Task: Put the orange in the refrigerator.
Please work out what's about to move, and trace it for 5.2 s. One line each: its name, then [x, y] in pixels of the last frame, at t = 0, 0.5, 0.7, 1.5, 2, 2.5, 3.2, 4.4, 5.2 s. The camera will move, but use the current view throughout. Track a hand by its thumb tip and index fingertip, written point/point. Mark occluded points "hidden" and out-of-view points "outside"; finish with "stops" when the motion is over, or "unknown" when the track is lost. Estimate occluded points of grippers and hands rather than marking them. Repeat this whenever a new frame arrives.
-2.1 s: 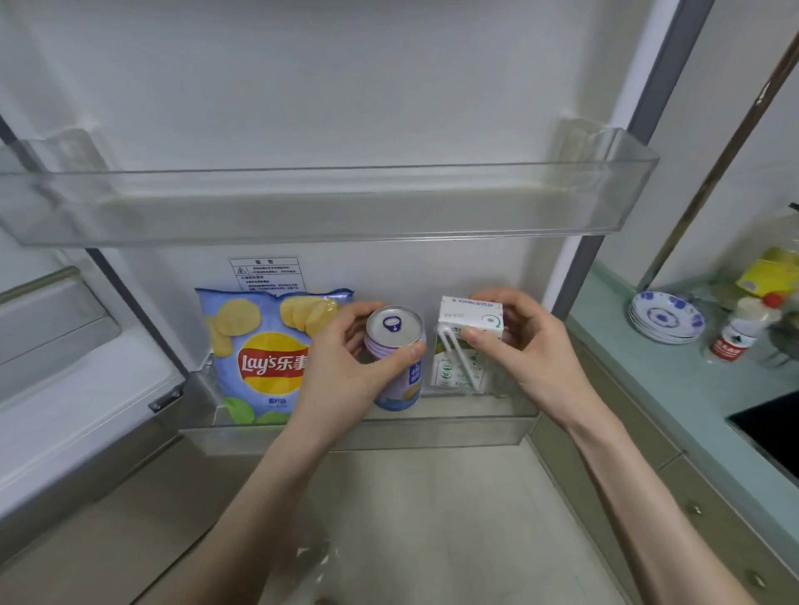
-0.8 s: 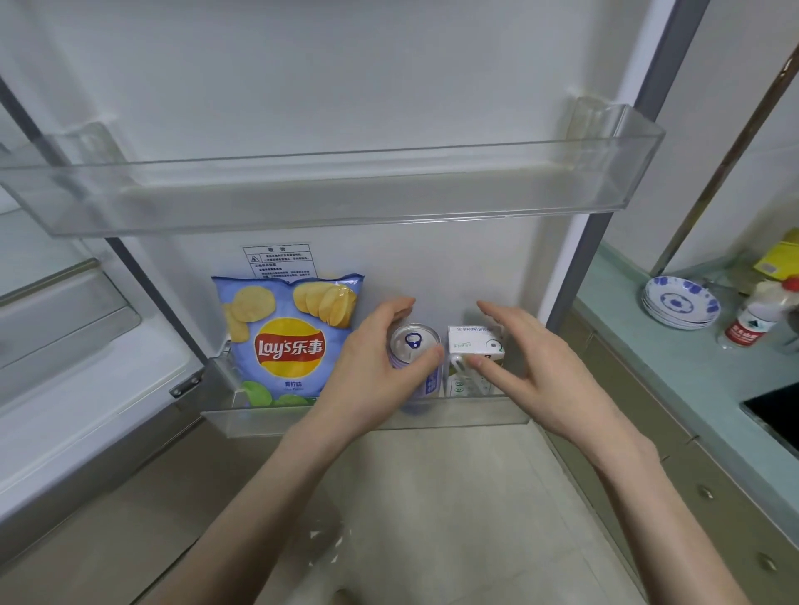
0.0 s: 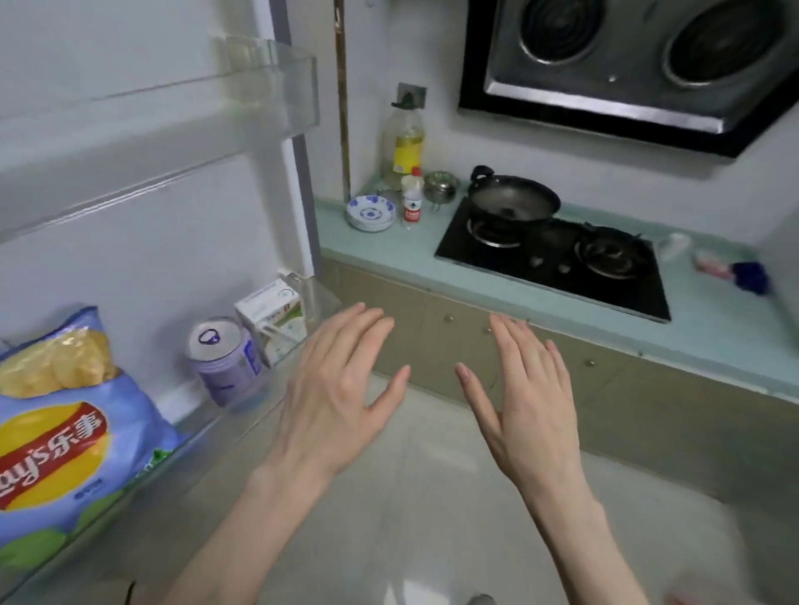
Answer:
left hand: [398, 364]/[383, 323] [724, 504]/[711, 444] outside outside outside outside outside outside outside
right hand: [467, 368]/[498, 324] outside outside outside outside outside outside outside outside

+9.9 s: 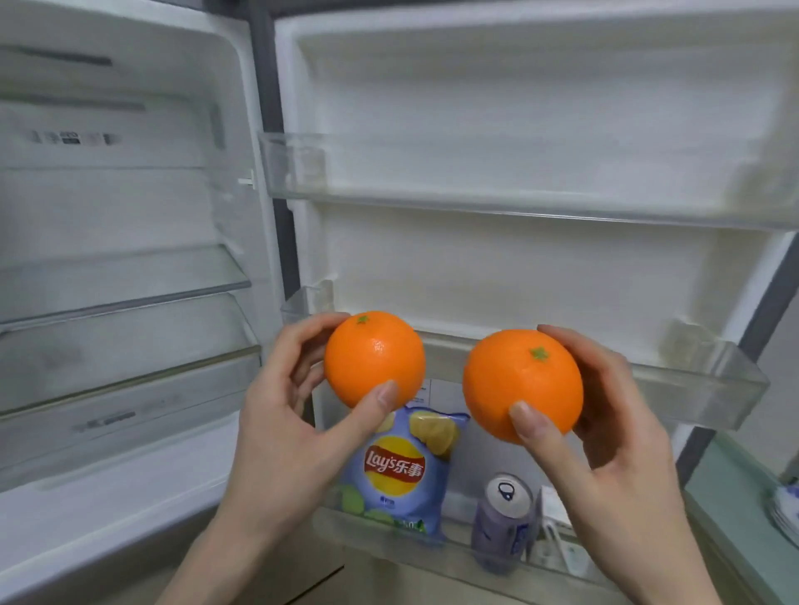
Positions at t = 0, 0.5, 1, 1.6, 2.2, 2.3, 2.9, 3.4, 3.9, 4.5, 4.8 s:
large orange: [375, 362] [340, 278] [352, 296] [347, 300] [342, 308] [342, 308] [342, 308] hidden hidden hidden hidden
large orange: [522, 385] [426, 278] [407, 297] [389, 291] [417, 311] [417, 311] hidden hidden hidden hidden hidden
left hand: [391, 398]/[351, 316] [348, 301]/[326, 242] [365, 312]/[366, 257] [362, 304]/[362, 249] [338, 341]/[331, 285] [344, 375]/[335, 314] unknown
right hand: [532, 421]/[547, 327] [410, 297]/[460, 252] [385, 312]/[417, 271] [369, 297]/[415, 257] [443, 394]/[485, 323] [451, 432]/[502, 353] unknown

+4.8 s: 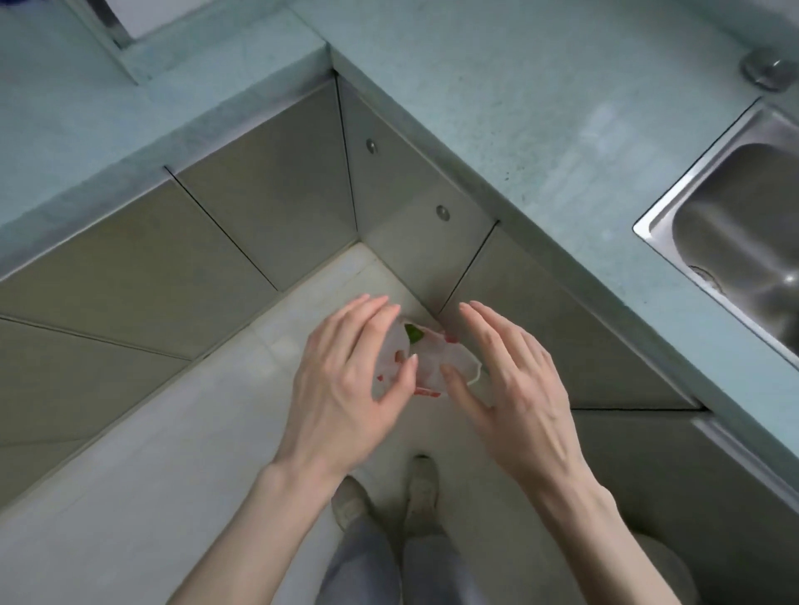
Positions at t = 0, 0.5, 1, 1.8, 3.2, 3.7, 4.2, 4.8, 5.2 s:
small orange: hidden hidden hidden [390, 359] [403, 365] [383, 364] [118, 376] hidden hidden
small orange: hidden hidden [400, 378] [400, 378] [422, 378] [442, 373] [332, 337] hidden hidden
left hand: [404, 353]/[389, 307] [399, 365]/[393, 346] [416, 372]/[416, 359] [390, 361]/[394, 345] [411, 376]/[402, 349] [400, 381]/[372, 343] [180, 408]/[83, 310] unknown
right hand: [449, 361]/[467, 309] [429, 362]/[438, 336] [427, 369]/[433, 351] [403, 366]/[410, 353] [414, 386]/[428, 364] [422, 392]/[453, 342] [316, 395]/[366, 248] unknown

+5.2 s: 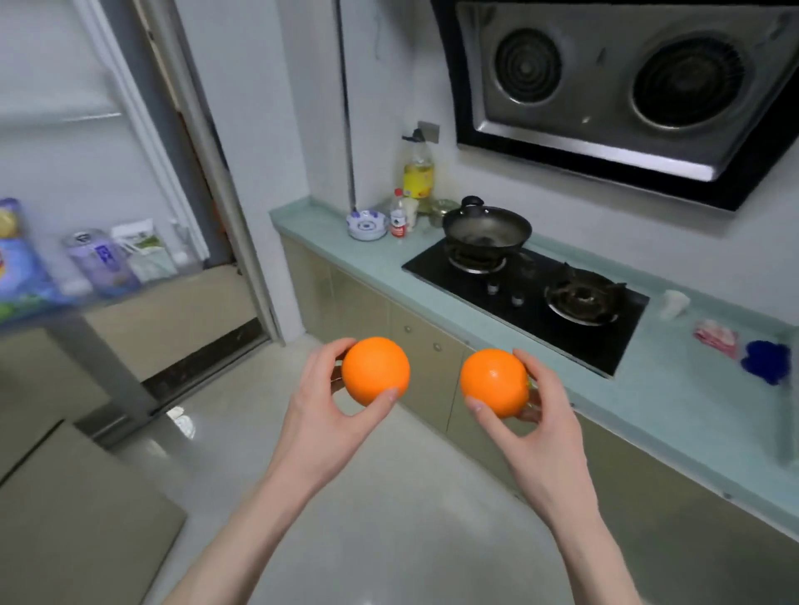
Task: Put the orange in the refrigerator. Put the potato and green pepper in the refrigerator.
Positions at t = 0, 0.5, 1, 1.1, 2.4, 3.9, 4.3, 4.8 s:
small orange: [376, 371] [100, 301] outside outside outside outside hidden hidden
small orange: [494, 383] [258, 290] [135, 204] [120, 171] [82, 98] [116, 96] [116, 96] hidden
left hand: [394, 396]/[362, 345] [136, 321]/[92, 278] outside outside outside [37, 200]/[48, 168] [197, 310]/[226, 271] [477, 603]/[518, 523]
right hand: [472, 407]/[513, 355] [206, 312]/[241, 251] [62, 213]/[93, 161] [41, 178]/[72, 125] [6, 74]/[24, 45] [95, 218]/[137, 175] [227, 333]/[295, 294] outside

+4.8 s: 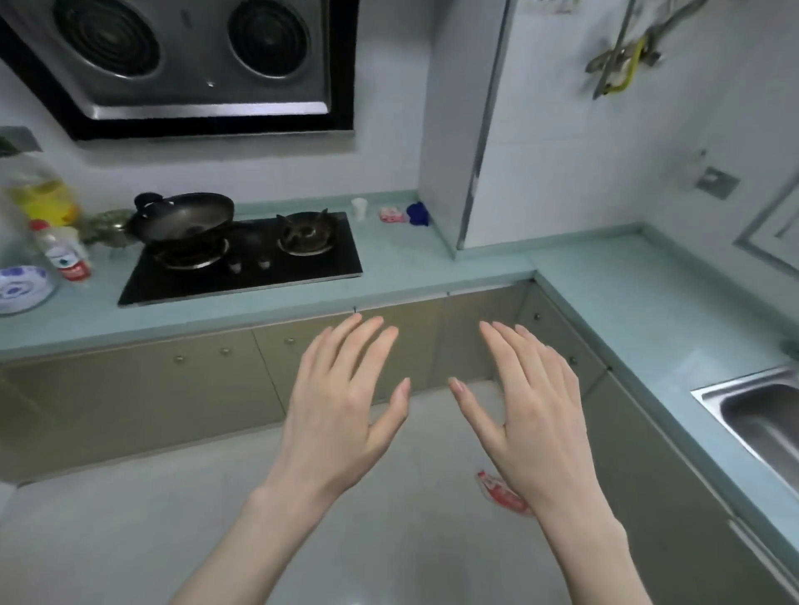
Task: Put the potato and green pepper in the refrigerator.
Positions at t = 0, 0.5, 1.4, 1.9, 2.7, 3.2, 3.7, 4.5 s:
white plastic bag with red print: [503, 489] [503, 489] [503, 489] [503, 489] [503, 489] [503, 489] [505, 472] [506, 465]
left hand: [400, 378]/[386, 330] [548, 376]/[537, 341] [553, 380]/[550, 362] [532, 429]/[530, 414] [512, 465]/[516, 459] [501, 455]/[503, 451] [494, 453]/[491, 446] [499, 451]/[503, 434]
right hand: [461, 379]/[488, 330] [608, 390]/[636, 360] [589, 395]/[606, 382] [554, 436]/[564, 427] [520, 467]/[528, 459] [514, 461]/[521, 451] [514, 453]/[524, 436] [509, 459]/[511, 440]

